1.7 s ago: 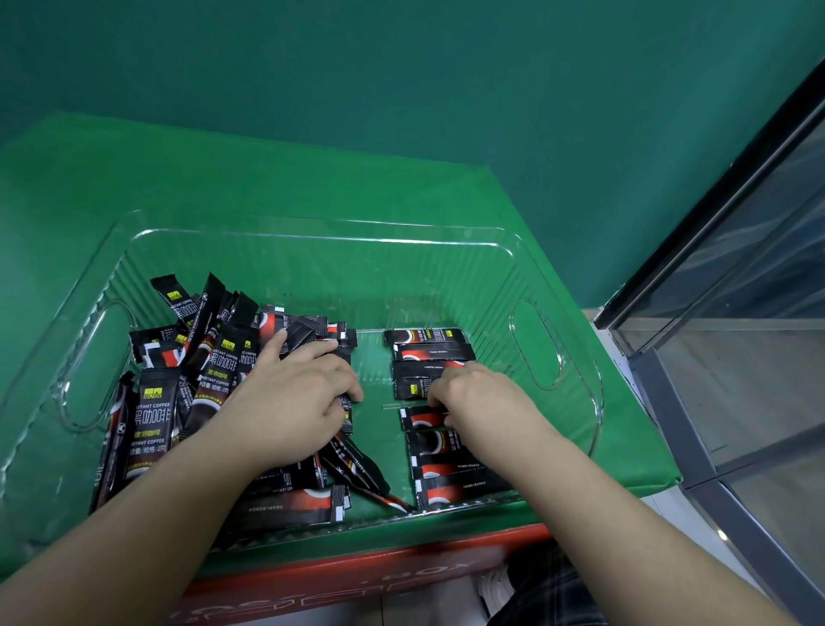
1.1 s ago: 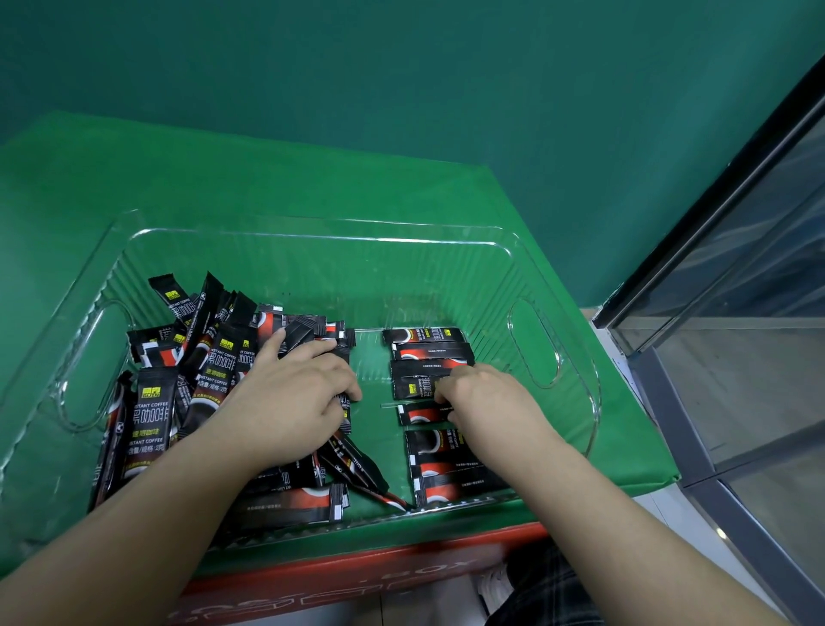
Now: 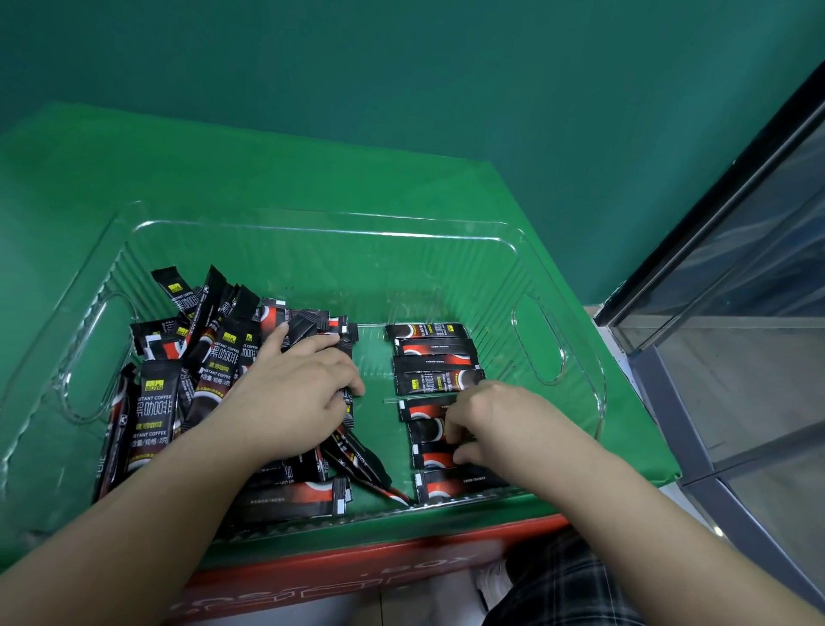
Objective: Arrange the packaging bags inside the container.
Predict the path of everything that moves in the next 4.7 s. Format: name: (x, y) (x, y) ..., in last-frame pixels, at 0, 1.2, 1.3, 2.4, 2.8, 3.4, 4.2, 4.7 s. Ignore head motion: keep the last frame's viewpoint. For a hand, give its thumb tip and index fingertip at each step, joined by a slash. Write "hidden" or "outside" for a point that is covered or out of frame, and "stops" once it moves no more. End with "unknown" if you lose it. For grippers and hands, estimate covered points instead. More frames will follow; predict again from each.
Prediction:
black instant coffee sachet: (361, 456) (361, 456) (361, 456) (420, 352) (419, 326) (422, 328) (422, 328) hidden
black instant coffee sachet: (369, 481) (369, 481) (369, 481) (369, 481) (369, 481) (353, 467) (431, 356) (416, 341)
left hand: (345, 380)/(371, 382) (346, 380)/(372, 383) (345, 380)/(371, 383) (368, 404)/(323, 429) (366, 412)/(314, 433) (363, 407)/(312, 427) (350, 369)/(349, 383) (349, 366)/(340, 389)
right hand: (447, 447)/(443, 427) (484, 434)/(479, 441) (485, 433)/(478, 442) (454, 350)/(448, 366) (453, 339)/(437, 315) (346, 494)/(361, 471) (463, 343)/(450, 343) (435, 341)/(420, 323)

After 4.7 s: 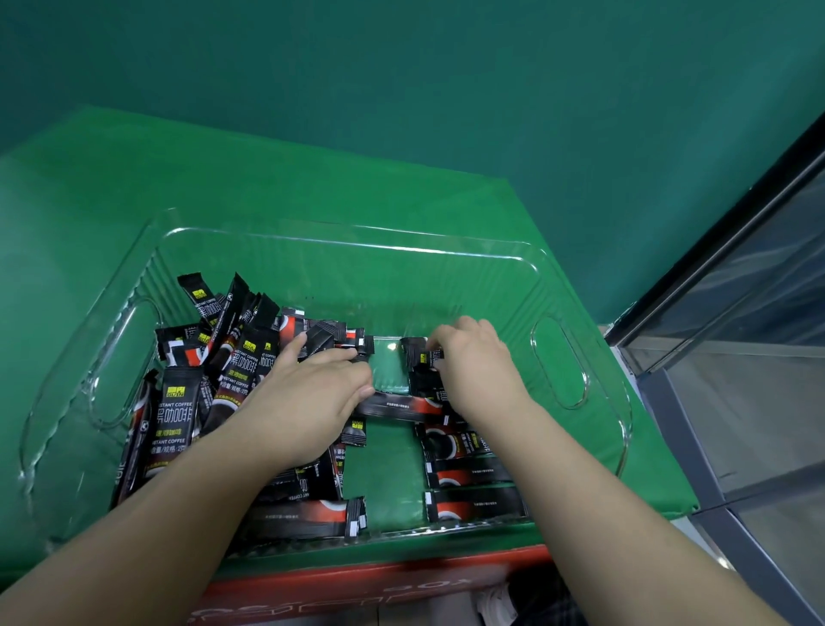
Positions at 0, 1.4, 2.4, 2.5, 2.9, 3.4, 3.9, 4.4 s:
black instant coffee sachet: (432, 356) (456, 366) hidden hidden hidden hidden hidden hidden
black instant coffee sachet: (401, 407) (397, 394) (445, 364) (444, 364) (454, 362) stops
left hand: (366, 379)/(355, 402) (365, 368)/(349, 397) (369, 365)/(370, 355) stops
right hand: (452, 358)/(437, 338) (391, 409)/(378, 368) (473, 376)/(457, 354) (475, 375)/(455, 351) (449, 408)/(407, 369) (450, 427)/(433, 357) (455, 427)/(435, 354) (469, 445)/(440, 369)

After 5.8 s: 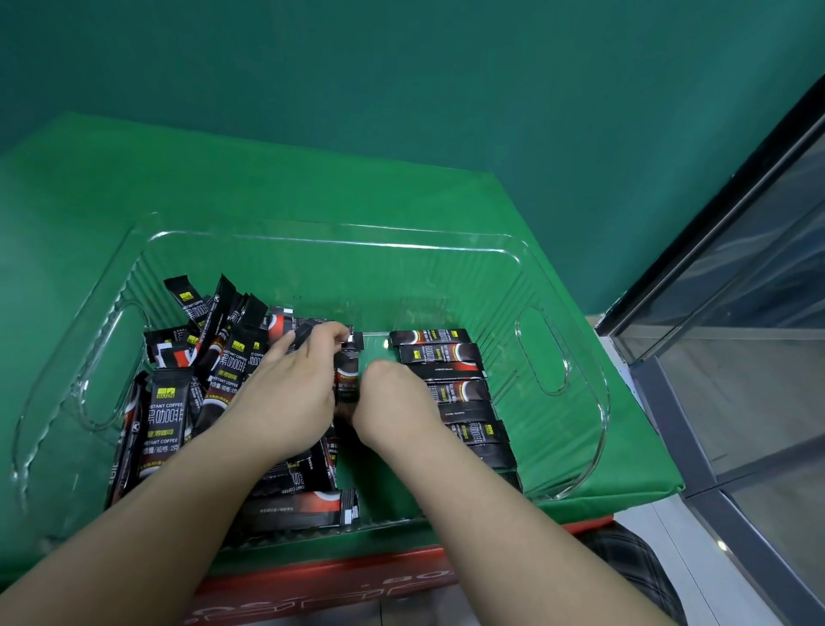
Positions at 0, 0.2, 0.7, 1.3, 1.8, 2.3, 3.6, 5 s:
black instant coffee sachet: (347, 383) (346, 380) (436, 362) (432, 393) (432, 390) hidden hidden (440, 392)
black and red coffee sachet: (348, 338) (348, 338) (348, 338) (348, 338) (348, 338) (343, 335) (450, 393) (451, 414)
black and red coffee sachet: (298, 510) (298, 510) (298, 510) (298, 510) (298, 510) (298, 510) (298, 510) (320, 471)
left hand: (314, 376)/(341, 325) (315, 377)/(340, 324) (318, 374)/(341, 321) (315, 372)/(343, 324) (318, 372)/(342, 321) (322, 368)/(333, 324) (328, 363)/(338, 336) (342, 370)/(341, 339)
right hand: (358, 399)/(370, 382) (361, 401)/(365, 390) (455, 365)/(447, 360) (460, 381)/(451, 370) (459, 393)/(437, 376) (354, 327)/(364, 319) (455, 377)/(456, 368) (357, 458)/(370, 460)

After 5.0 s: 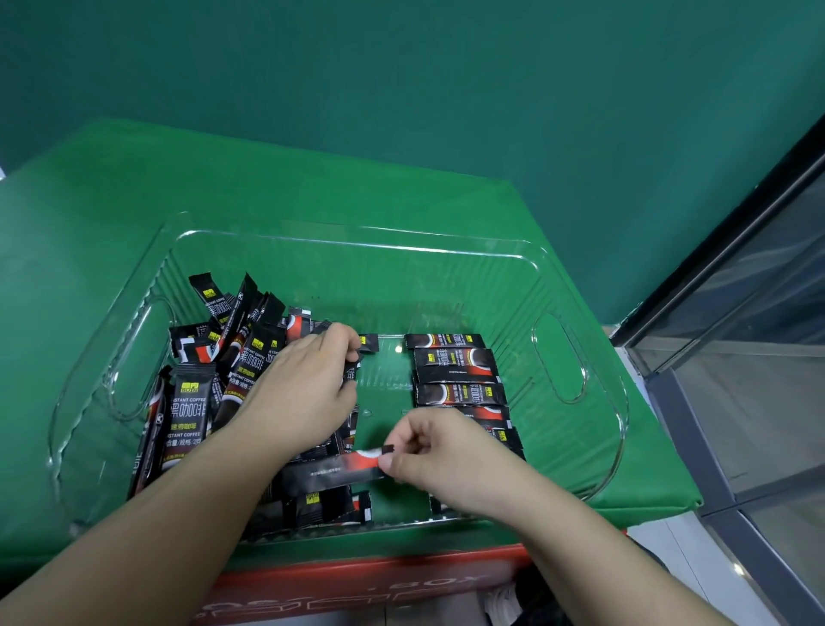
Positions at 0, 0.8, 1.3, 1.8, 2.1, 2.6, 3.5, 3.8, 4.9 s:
black and red coffee sachet: hidden (307, 519) (445, 420) (449, 437) (451, 441) hidden hidden hidden hidden
black and red coffee sachet: (357, 506) (357, 506) (357, 506) (357, 506) (357, 506) (357, 506) (378, 479) (450, 471) hidden
right hand: (371, 458)/(383, 461) (334, 517)/(339, 510) (463, 412)/(447, 410) (450, 437)/(435, 408) (467, 439)/(448, 416) (458, 444)/(398, 430) (400, 459)/(387, 464) (504, 439)/(487, 436) (390, 488)/(391, 468)

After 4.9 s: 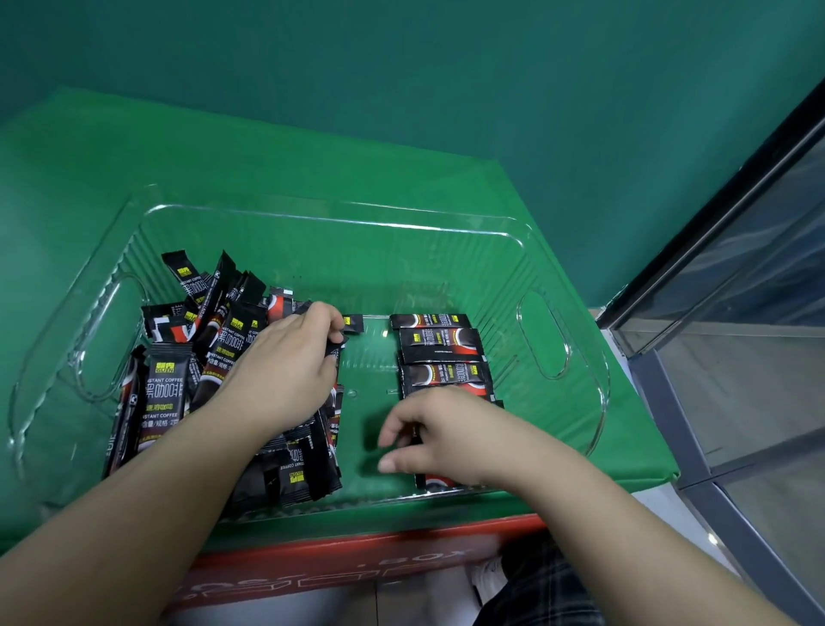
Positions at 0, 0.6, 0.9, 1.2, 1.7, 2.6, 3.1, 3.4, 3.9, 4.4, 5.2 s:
black and red coffee sachet: hidden (339, 427) (367, 399) (383, 381) (417, 417) (441, 479) (446, 478) (436, 483) (451, 471) stops
black instant coffee sachet: hidden hidden hidden (370, 369) (377, 343) (378, 348) (380, 349) (381, 349) (380, 342) (367, 345) (403, 330)
left hand: (333, 346)/(339, 320) (333, 346)/(340, 321) (360, 345)/(362, 350) (370, 360)/(360, 360) (338, 330)/(333, 346) (339, 331)/(335, 345) (339, 331)/(334, 347) (339, 330)/(334, 347) (337, 328)/(333, 351) (339, 327)/(341, 350) (352, 359)/(352, 330)
right hand: (374, 465)/(375, 446) (344, 442)/(350, 435) (389, 391)/(391, 398) (421, 364)/(417, 371) (461, 383)/(453, 395) (431, 436)/(398, 465) (451, 457)/(436, 454) (426, 449)/(391, 473) (415, 357)/(410, 326) (380, 358)/(367, 332) (411, 369)/(391, 340)

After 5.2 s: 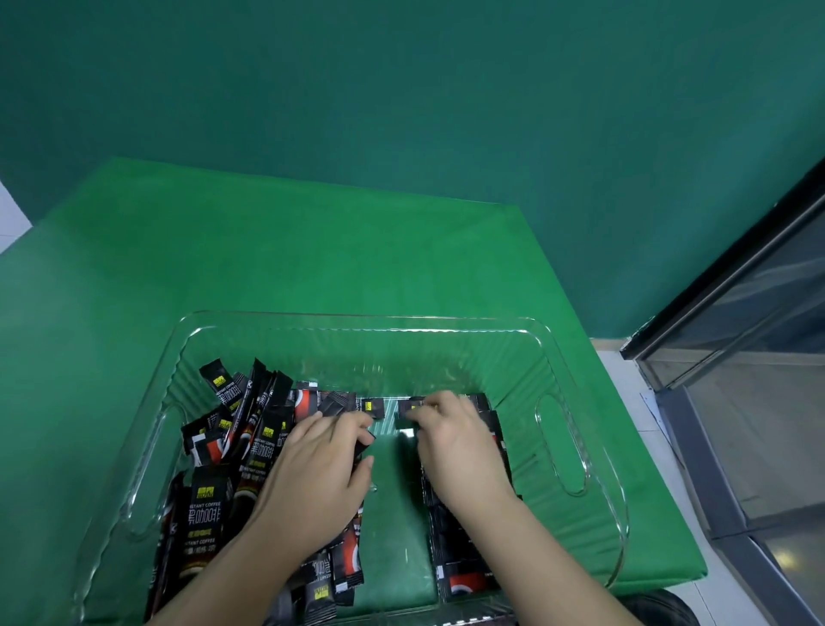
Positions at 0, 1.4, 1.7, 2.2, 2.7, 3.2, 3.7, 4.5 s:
black instant coffee sachet: (423, 416) (440, 422) (441, 425) (450, 425) (458, 424) (467, 424) (467, 424) hidden
left hand: (373, 456)/(374, 422) (375, 443)/(378, 406) (376, 445)/(377, 410) (374, 447)/(377, 412) (374, 447)/(377, 415) (368, 446)/(377, 415) (359, 531)/(351, 516) (363, 516)/(353, 512)
right hand: (431, 457)/(412, 427) (423, 429)/(451, 387) (413, 438)/(442, 416) (398, 435)/(407, 394) (396, 436)/(409, 401) (391, 436)/(385, 416) (372, 420)/(373, 405) (408, 400)/(403, 403)

